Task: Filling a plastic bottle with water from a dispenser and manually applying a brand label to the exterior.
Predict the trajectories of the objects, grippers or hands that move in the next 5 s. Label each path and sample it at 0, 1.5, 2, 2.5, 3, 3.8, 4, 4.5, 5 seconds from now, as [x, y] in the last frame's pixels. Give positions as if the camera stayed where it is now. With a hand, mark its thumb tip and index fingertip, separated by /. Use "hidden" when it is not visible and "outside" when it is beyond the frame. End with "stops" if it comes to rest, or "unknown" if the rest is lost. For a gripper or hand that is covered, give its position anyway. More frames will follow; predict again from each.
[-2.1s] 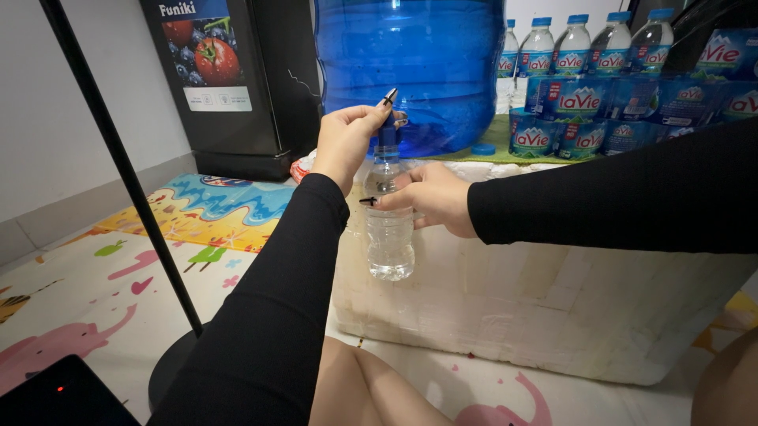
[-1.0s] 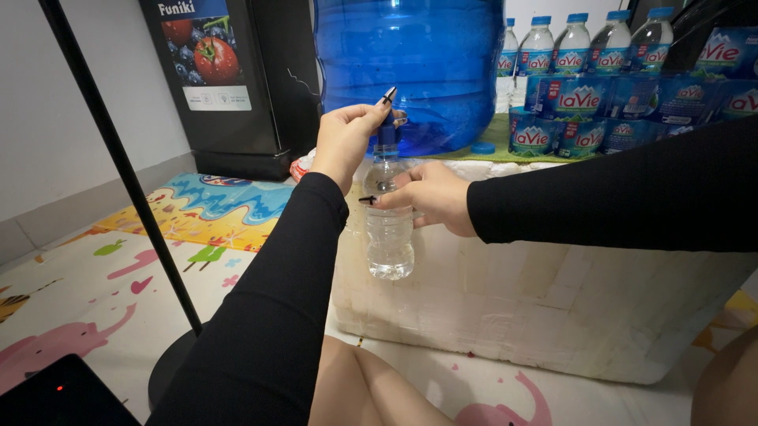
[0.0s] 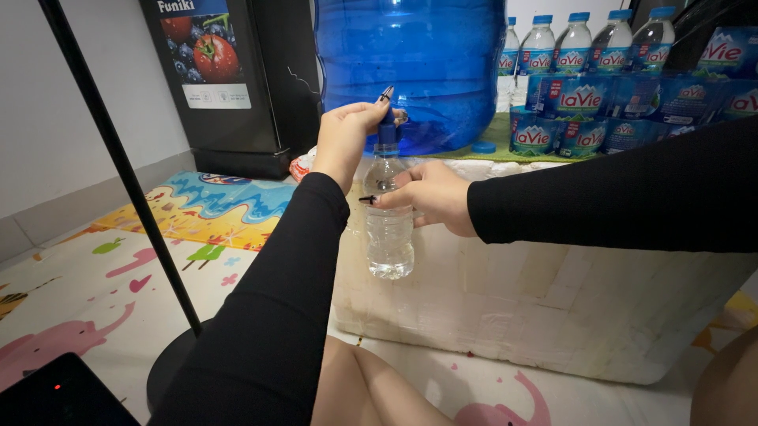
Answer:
clear plastic bottle: [390, 217] [389, 216] [388, 214] [388, 217] [389, 229] [521, 226] [525, 221] [530, 225] [514, 217]
left hand: [389, 101]/[391, 110] [393, 101]/[393, 111] [389, 101]/[390, 111] [388, 101]/[391, 111] [360, 103]/[373, 98] [468, 128]/[477, 123] [476, 155]/[479, 148] [470, 158]/[479, 146] [481, 157]/[485, 143]
right hand: [376, 207]/[389, 194] [376, 208]/[392, 191] [378, 206]/[393, 191] [373, 208]/[390, 194] [376, 224]/[396, 202] [505, 223]/[513, 195] [514, 221]/[520, 189] [520, 222]/[526, 190] [507, 214]/[515, 182]

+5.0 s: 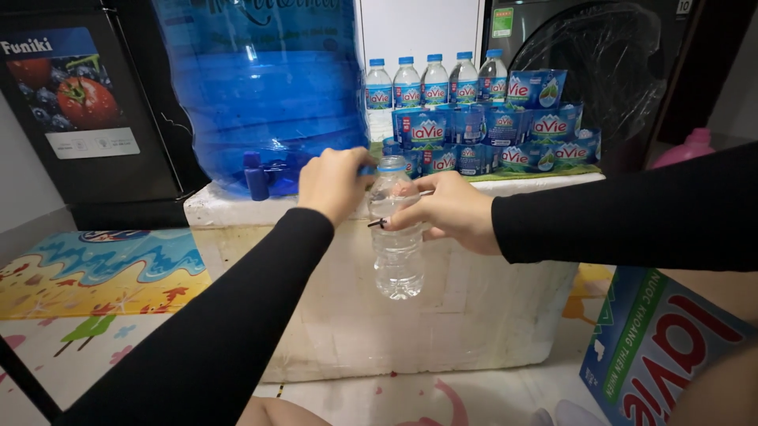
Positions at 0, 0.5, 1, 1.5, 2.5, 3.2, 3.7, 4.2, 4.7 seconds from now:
clear plastic bottle: [396, 232] [365, 225] [385, 233] [382, 231] [367, 225] [394, 227] [380, 224] [401, 252] [415, 224]
blue bottle cap: [366, 169] [359, 145] [371, 149] [383, 153] [365, 147] [369, 144] [372, 140] [372, 145] [396, 140]
left hand: [368, 179]/[370, 166] [356, 138]/[361, 135] [381, 152]/[378, 141] [378, 145]/[392, 133] [337, 128]/[352, 126] [390, 147]/[379, 159] [367, 128]/[390, 123] [346, 129]/[413, 115] [432, 131]/[403, 130]
right hand: [385, 231]/[395, 199] [353, 226]/[364, 199] [365, 227]/[377, 201] [378, 225]/[382, 200] [360, 219]/[365, 193] [368, 220]/[390, 201] [390, 217]/[384, 197] [423, 231]/[368, 208] [395, 210]/[411, 187]

